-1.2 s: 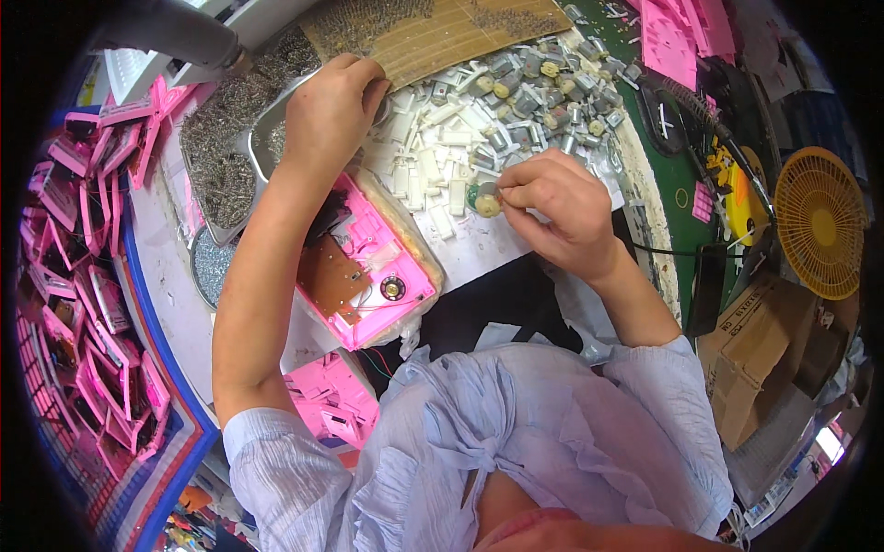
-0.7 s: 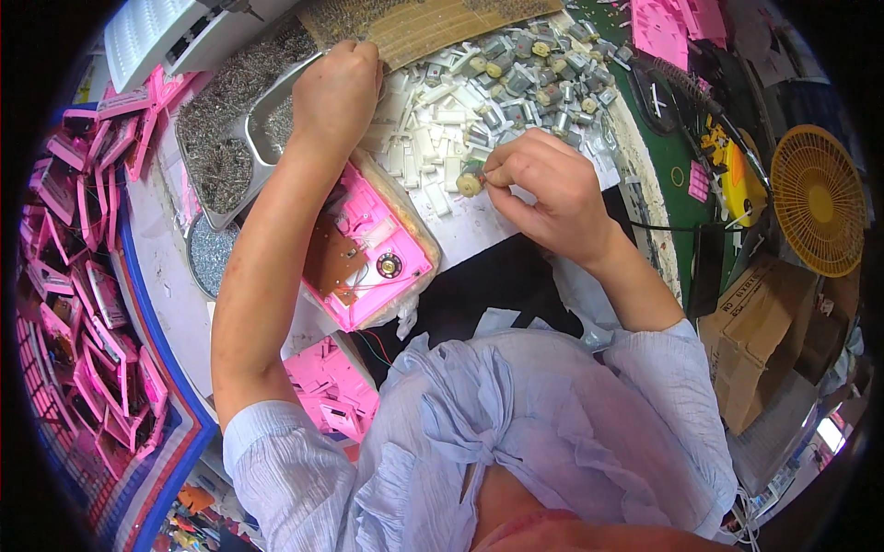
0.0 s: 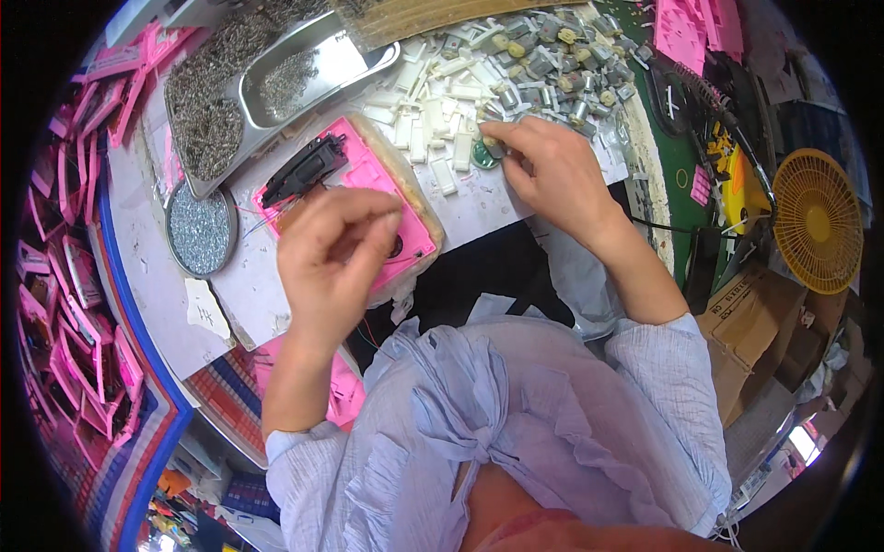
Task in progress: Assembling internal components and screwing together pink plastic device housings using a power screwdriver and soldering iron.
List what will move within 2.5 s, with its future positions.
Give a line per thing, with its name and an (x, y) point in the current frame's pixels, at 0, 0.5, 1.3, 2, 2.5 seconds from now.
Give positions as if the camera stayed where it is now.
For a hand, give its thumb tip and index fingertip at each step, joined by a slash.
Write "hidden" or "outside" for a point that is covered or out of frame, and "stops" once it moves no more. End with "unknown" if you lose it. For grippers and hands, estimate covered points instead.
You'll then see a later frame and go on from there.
small gray motor with yellowish gear: (493, 146) (431, 229) (419, 249) (402, 249) (384, 225)
left hand: (386, 219)/(388, 207) (419, 260)/(396, 240) (403, 266)/(391, 259) (387, 256)/(371, 250) (336, 236)/(309, 219)
right hand: (511, 154)/(487, 126) (449, 260)/(411, 207) (444, 258)/(407, 228) (417, 258)/(395, 223) (411, 234)/(391, 218)

